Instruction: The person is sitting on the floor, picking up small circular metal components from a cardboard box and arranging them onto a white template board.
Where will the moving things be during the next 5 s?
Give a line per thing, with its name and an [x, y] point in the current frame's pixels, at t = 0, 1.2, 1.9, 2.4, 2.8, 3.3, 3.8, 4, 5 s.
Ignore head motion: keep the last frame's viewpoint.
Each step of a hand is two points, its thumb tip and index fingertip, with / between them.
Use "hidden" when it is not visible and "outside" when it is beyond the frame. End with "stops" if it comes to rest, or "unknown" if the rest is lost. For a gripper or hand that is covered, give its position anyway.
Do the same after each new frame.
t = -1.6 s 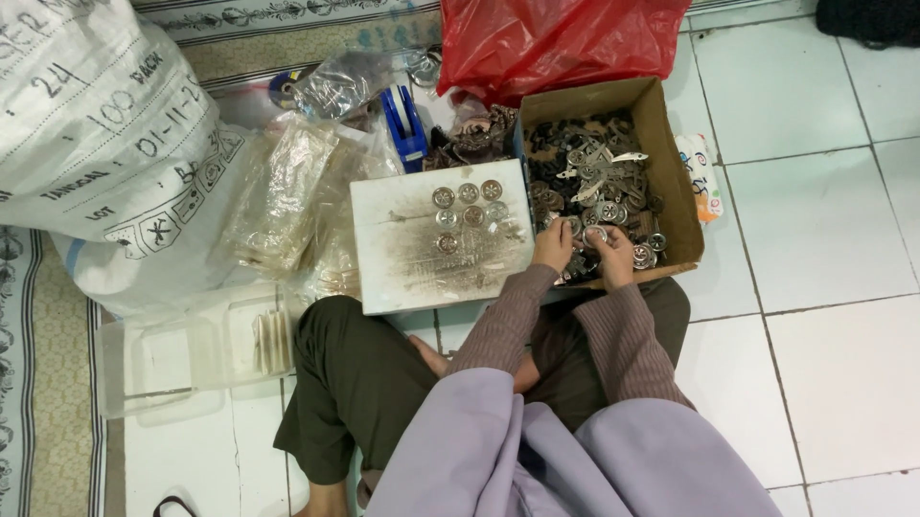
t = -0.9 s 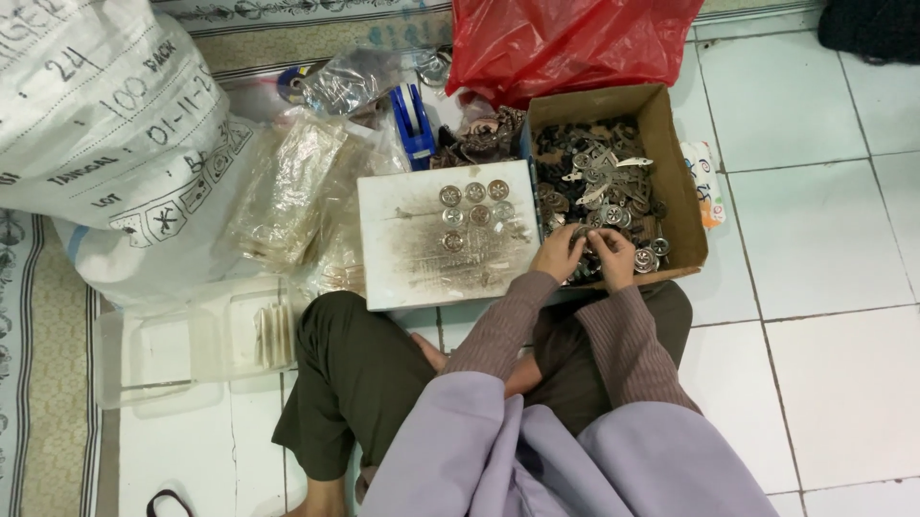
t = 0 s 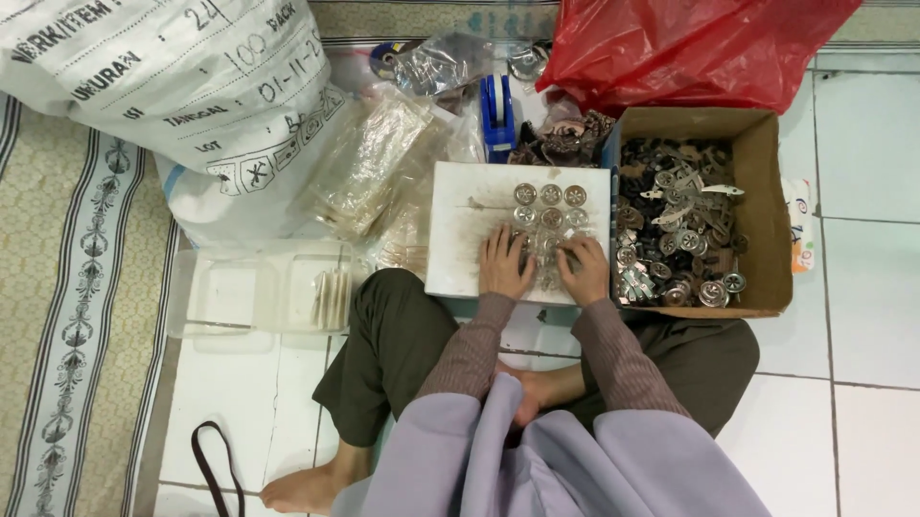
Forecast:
round silver metal disc: hidden hidden hidden [656, 254] [645, 250] [580, 235] stops
left hand: [534, 256]/[524, 234] [649, 262]/[660, 242] [634, 261]/[640, 254] [650, 260]/[653, 249] [641, 253]/[644, 247] [574, 241]/[571, 227] [563, 253]/[559, 236] [552, 249]/[553, 227] [553, 248]/[557, 223]
right hand: [560, 248]/[560, 246] [662, 266]/[666, 260] [643, 267]/[648, 258] [655, 257]/[659, 251] [646, 254]/[651, 248] [589, 243]/[588, 237] [584, 246]/[590, 232] [582, 250]/[586, 237] [583, 245]/[583, 225]

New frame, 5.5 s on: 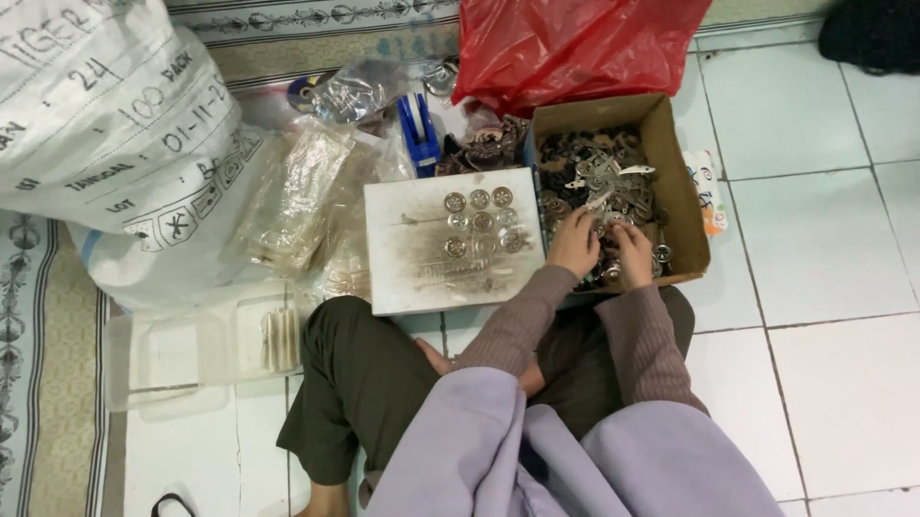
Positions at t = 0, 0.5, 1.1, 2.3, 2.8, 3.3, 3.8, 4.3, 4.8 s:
round silver metal disc: hidden hidden hidden [603, 237] [612, 235] [579, 227] [440, 235] stops
left hand: [594, 231]/[597, 215] [576, 260]/[573, 235] [583, 267]/[575, 236] [595, 239]/[586, 241] [589, 235]/[585, 231] [573, 233]/[569, 230] [442, 235]/[434, 232] [460, 245]/[454, 242] [463, 250]/[457, 236]
right hand: [617, 226]/[612, 221] [586, 253]/[596, 239] [605, 267]/[616, 245] [610, 241]/[615, 235] [617, 237]/[624, 232] [580, 234]/[587, 225] [487, 256]/[492, 231] [493, 250]/[497, 230] [496, 250]/[498, 237]

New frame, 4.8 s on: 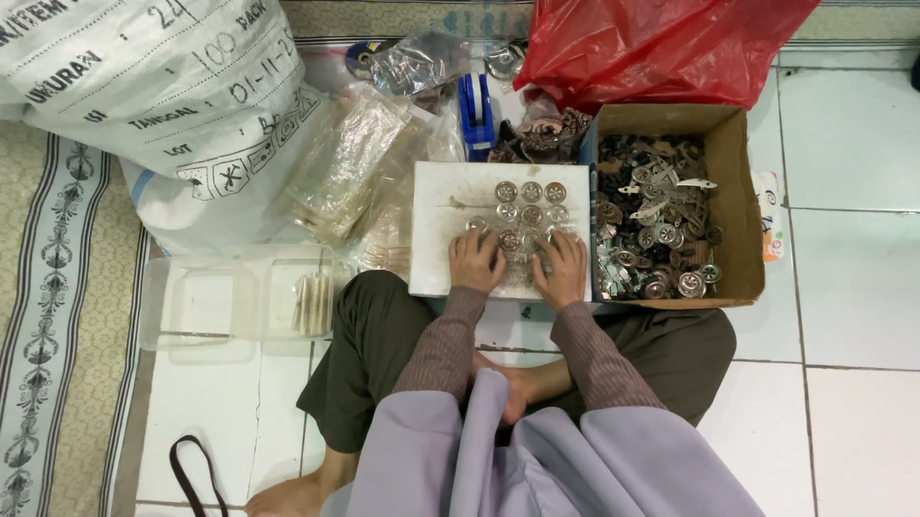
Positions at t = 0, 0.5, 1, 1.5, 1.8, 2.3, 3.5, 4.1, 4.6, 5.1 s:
small clear plastic bag: hidden hidden hidden hidden hidden hidden hidden [377, 243] [349, 235] [442, 215]
round silver metal disc: [477, 228] [480, 234] [485, 238] hidden hidden hidden [465, 259] stops
left hand: [499, 247]/[495, 232] [488, 241]/[482, 230] [502, 251]/[498, 241] [514, 259]/[507, 226] [520, 254]/[507, 220] [511, 248]/[505, 220] [368, 229]/[340, 209] [373, 238]/[357, 221] [392, 239]/[384, 219] [435, 255]/[435, 249]
right hand: [534, 252]/[538, 239] [550, 251]/[551, 239] [544, 250]/[546, 239] [529, 253]/[541, 229] [526, 253]/[536, 225] [523, 251]/[539, 223] [399, 254]/[394, 220] [361, 229]/[365, 206] [372, 208]/[366, 198] [475, 202]/[473, 213]

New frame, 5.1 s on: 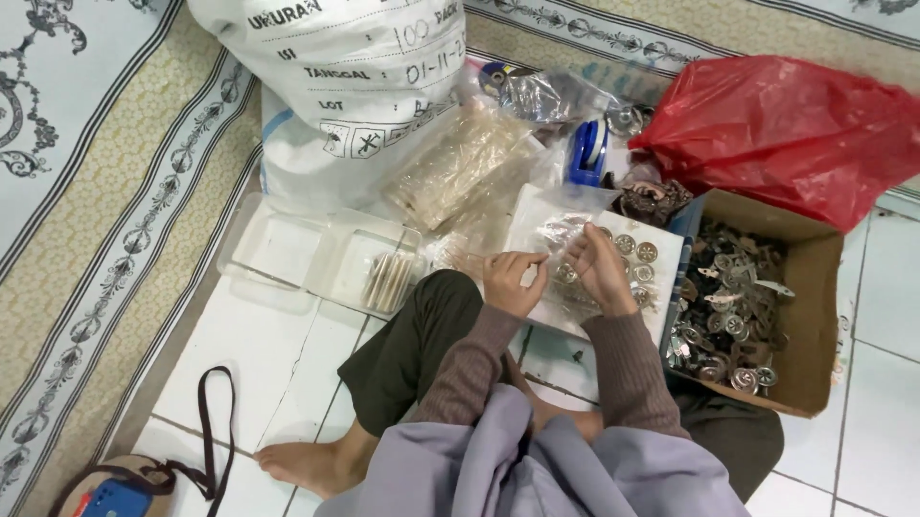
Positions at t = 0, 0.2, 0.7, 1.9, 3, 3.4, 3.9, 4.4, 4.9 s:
small clear plastic bag: [561, 227] [571, 239] [587, 252] [595, 253] [567, 284] [557, 280] [578, 288] [586, 287] [608, 309]
left hand: [544, 261]/[548, 255] [555, 265]/[555, 261] [559, 281]/[568, 283] [579, 297]/[568, 294] [533, 291]/[529, 301] [561, 311]/[555, 315] [553, 312]/[557, 319] [580, 315]/[571, 312] [617, 298]/[617, 284]
right hand: [592, 225]/[589, 234] [561, 277]/[566, 259] [580, 289]/[583, 275] [615, 277]/[624, 300] [587, 304]/[592, 300] [559, 326]/[566, 325] [613, 301]/[616, 314] [617, 291]/[615, 288] [627, 288]/[625, 282]

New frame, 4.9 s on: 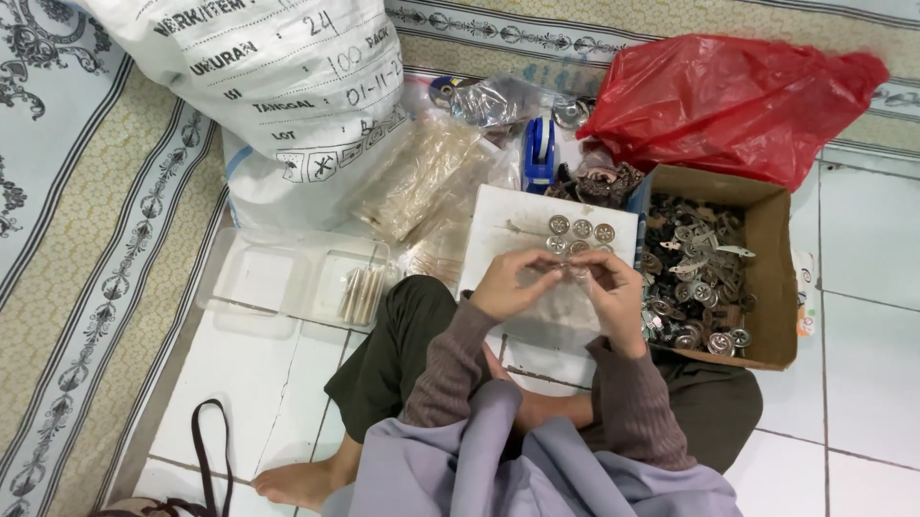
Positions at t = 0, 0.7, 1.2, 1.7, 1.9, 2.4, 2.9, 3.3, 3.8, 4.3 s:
small clear plastic bag: [558, 287] [528, 268] [501, 259] [516, 257] [521, 259] [535, 273] [529, 275] [523, 273] [519, 265] [516, 249]
round silver metal disc: hidden hidden [536, 263] [558, 247] [586, 210] [555, 238] [540, 264] hidden hidden hidden
left hand: [561, 275]/[562, 262] [487, 242]/[487, 238] [480, 248]/[468, 235] [495, 251]/[492, 241] [501, 253]/[500, 247] [520, 267]/[515, 259] [512, 261]/[511, 254] [522, 272]/[508, 242] [497, 233]/[491, 226] [503, 238]/[494, 220]
right hand: [573, 266]/[571, 261] [621, 245]/[616, 236] [524, 270]/[538, 254] [533, 250]/[542, 241] [576, 211]/[591, 200] [546, 247]/[551, 229] [547, 249]/[541, 243] [546, 262]/[549, 257] [562, 230]/[564, 226] [551, 268]/[562, 260]

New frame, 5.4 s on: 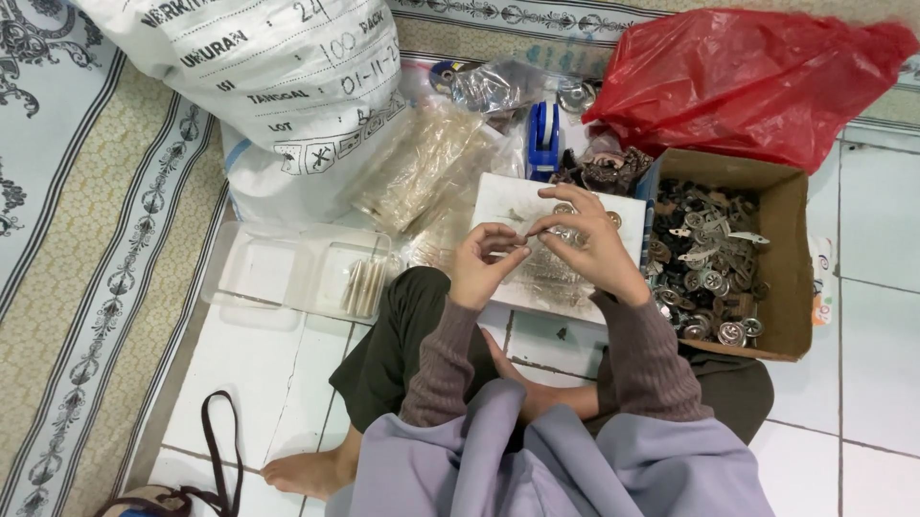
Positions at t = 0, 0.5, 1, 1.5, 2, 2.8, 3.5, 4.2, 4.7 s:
small clear plastic bag: [529, 258] [526, 245] [507, 239] [526, 256] [519, 266] [498, 216] [515, 247] [530, 244] [534, 236]
round silver metal disc: [526, 238] hidden hidden hidden hidden hidden [486, 242] [493, 236] [499, 231]
round silver metal disc: hidden hidden hidden hidden hidden [584, 215] [603, 202] [616, 226] hidden
left hand: [531, 252]/[515, 236] [514, 236]/[499, 225] [514, 229]/[492, 211] [527, 245]/[522, 233] [556, 266]/[542, 246] [507, 202]/[488, 190] [553, 229]/[550, 226] [498, 202]/[495, 199] [556, 217]/[552, 214]
right hand: [539, 237]/[531, 231] [541, 229]/[536, 195] [556, 237]/[576, 224] [552, 236]/[562, 232] [559, 248]/[570, 231] [573, 219]/[585, 207] [598, 207]/[618, 193] [602, 223]/[607, 215] [576, 245]/[595, 235]

